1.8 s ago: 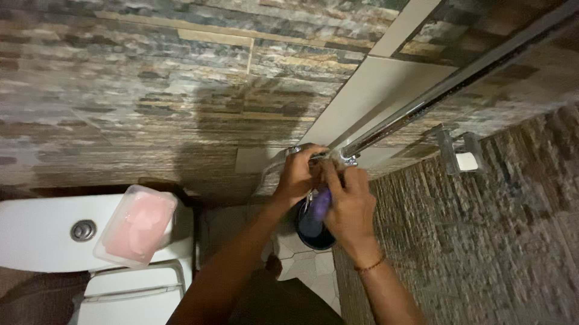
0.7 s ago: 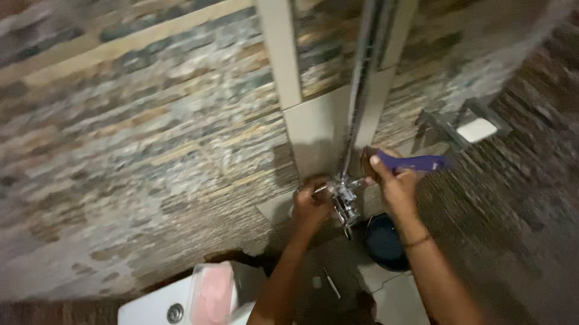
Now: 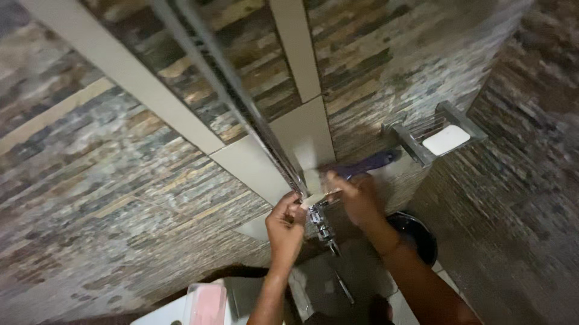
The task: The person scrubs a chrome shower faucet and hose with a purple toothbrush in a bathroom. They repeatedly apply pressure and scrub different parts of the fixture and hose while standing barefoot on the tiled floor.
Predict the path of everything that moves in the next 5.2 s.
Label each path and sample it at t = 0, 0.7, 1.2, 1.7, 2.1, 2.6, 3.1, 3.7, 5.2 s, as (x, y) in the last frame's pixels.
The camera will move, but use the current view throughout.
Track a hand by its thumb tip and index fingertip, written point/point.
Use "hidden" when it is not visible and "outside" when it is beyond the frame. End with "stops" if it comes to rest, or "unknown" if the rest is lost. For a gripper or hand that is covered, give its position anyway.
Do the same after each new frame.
purple-handled brush: (353, 170) (341, 176) (347, 178) (340, 188) (340, 195) (361, 176) (355, 174) (365, 209) (339, 187)
left hand: (304, 208)/(301, 196) (295, 202)/(296, 201) (290, 202)/(288, 203) (293, 206)/(289, 204) (294, 205)/(292, 202) (302, 198)/(298, 193) (306, 202)/(303, 192) (294, 207)/(290, 207) (295, 200)/(292, 203)
right hand: (338, 185)/(329, 178) (323, 181)/(319, 176) (331, 180)/(325, 171) (328, 194)/(324, 184) (334, 203)/(331, 194) (356, 180)/(345, 171) (348, 181)/(343, 166) (355, 204)/(346, 211) (330, 192)/(329, 185)

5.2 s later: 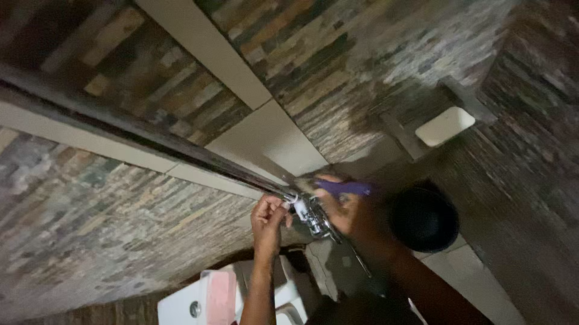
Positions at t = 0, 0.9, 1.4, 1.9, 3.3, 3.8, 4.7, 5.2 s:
purple-handled brush: (332, 188) (350, 214) (333, 244) (322, 260) (277, 227) (287, 232) (284, 232) (271, 245)
chrome shower hose: (279, 206) (281, 208) (270, 216) (270, 216) hidden hidden hidden hidden
left hand: (285, 203)/(282, 207) (290, 206)/(288, 205) (300, 217)/(308, 213) (307, 198)/(321, 197) (285, 204)/(291, 207) (286, 202)/(292, 181) (255, 191)/(294, 173) (256, 194)/(299, 175)
right hand: (321, 194)/(322, 186) (344, 217)/(338, 208) (334, 251)/(320, 235) (320, 251)/(301, 243) (285, 219)/(271, 206) (301, 217)/(275, 197) (294, 222)/(276, 195) (281, 226)/(258, 205)

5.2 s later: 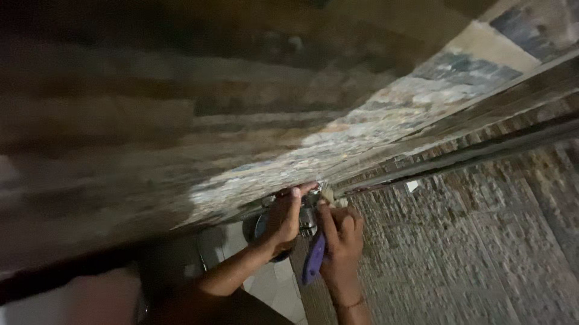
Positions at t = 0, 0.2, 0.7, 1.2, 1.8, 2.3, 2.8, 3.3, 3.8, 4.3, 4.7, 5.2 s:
purple-handled brush: (318, 242) (319, 233) (315, 232) (320, 234) (309, 230) (359, 226) (378, 171) (386, 161) (366, 216) (338, 237) (344, 214) (329, 214)
chrome shower hose: hidden hidden hidden hidden hidden hidden hidden hidden (287, 191) (292, 200) (279, 196) (268, 199)
left hand: (294, 189)/(314, 183) (297, 190)/(318, 186) (302, 183)/(318, 181) (296, 180)/(316, 178) (293, 180)/(316, 180) (293, 185)/(311, 186) (304, 184)/(317, 176) (315, 176)/(329, 172) (311, 196)/(309, 186) (299, 211)/(310, 192) (302, 201)/(308, 185) (294, 209)/(297, 189)
right hand: (321, 226)/(324, 203) (319, 230)/(317, 199) (319, 228)/(319, 200) (323, 222)/(326, 197) (311, 228)/(314, 199) (338, 219)/(338, 208) (370, 174)/(367, 168) (377, 172)/(375, 167) (342, 209)/(346, 202) (338, 221)/(334, 212) (331, 209)/(332, 201) (314, 215)/(316, 211)

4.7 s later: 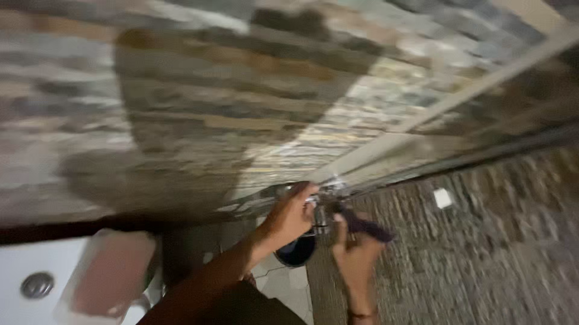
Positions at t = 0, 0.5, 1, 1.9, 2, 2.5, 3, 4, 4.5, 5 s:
purple-handled brush: (356, 222) (340, 221) (352, 227) (329, 222) (342, 223) (324, 238) (398, 263) (387, 270) (381, 266) (345, 221)
chrome shower hose: (285, 190) (274, 191) (269, 197) (270, 196) (268, 197) (269, 196) (272, 206) (272, 204) (270, 204) (265, 198)
left hand: (313, 203)/(320, 187) (304, 210)/(309, 190) (299, 211)/(304, 192) (299, 212)/(303, 199) (299, 209)/(298, 204) (300, 210)/(296, 207) (318, 214)/(334, 183) (326, 198)/(337, 190) (327, 201)/(335, 193) (315, 190)/(332, 178)
right hand: (342, 214)/(345, 206) (324, 219)/(327, 215) (331, 210)/(336, 200) (323, 219)/(325, 213) (332, 221)/(333, 214) (330, 240)/(334, 210) (376, 254)/(384, 246) (363, 256)/(368, 252) (357, 254)/(362, 251) (343, 224)/(347, 207)

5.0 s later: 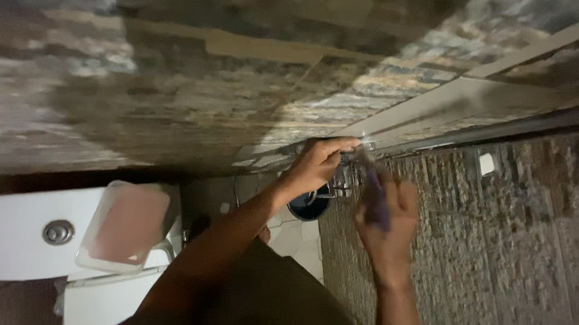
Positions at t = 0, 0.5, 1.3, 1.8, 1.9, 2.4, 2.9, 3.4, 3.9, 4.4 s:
purple-handled brush: (375, 188) (436, 193) (407, 172) (403, 173) (410, 186) (410, 170) (391, 176) (390, 171) (395, 196) (378, 194)
chrome shower hose: (285, 158) (290, 164) (292, 178) (293, 174) (293, 174) (295, 175) (297, 176) (315, 165) stops
left hand: (341, 152)/(362, 140) (361, 163)/(368, 145) (350, 149)/(357, 146) (357, 146)/(363, 147) (350, 145)/(355, 140) (348, 148)/(354, 144) (346, 153)/(351, 150) (316, 168)/(321, 155) (314, 173)/(317, 157) (317, 170)/(319, 149)
right hand: (372, 191)/(380, 173) (407, 180)/(408, 179) (383, 169)/(382, 169) (386, 168)/(383, 167) (389, 179)/(386, 176) (384, 163)/(379, 169) (371, 171)/(372, 169) (376, 168)/(380, 161) (371, 188)/(367, 190) (353, 188)/(353, 196)

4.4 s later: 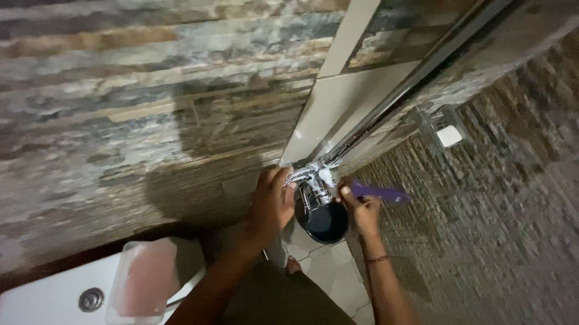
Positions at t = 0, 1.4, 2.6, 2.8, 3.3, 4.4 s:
purple-handled brush: (369, 191) (321, 215) (270, 196) (288, 187) (303, 222) (304, 224)
chrome shower hose: (288, 180) (281, 198) (279, 209) (276, 205) (272, 181) (280, 172)
left hand: (294, 186)/(288, 167) (280, 208)/(283, 199) (281, 217)/(283, 206) (279, 214)/(276, 206) (278, 189)/(278, 175) (271, 192)/(271, 167)
right hand: (343, 192)/(347, 200) (296, 208)/(293, 193) (288, 195)/(281, 185) (295, 195)/(283, 169) (294, 210)/(291, 203) (298, 210)/(291, 198)

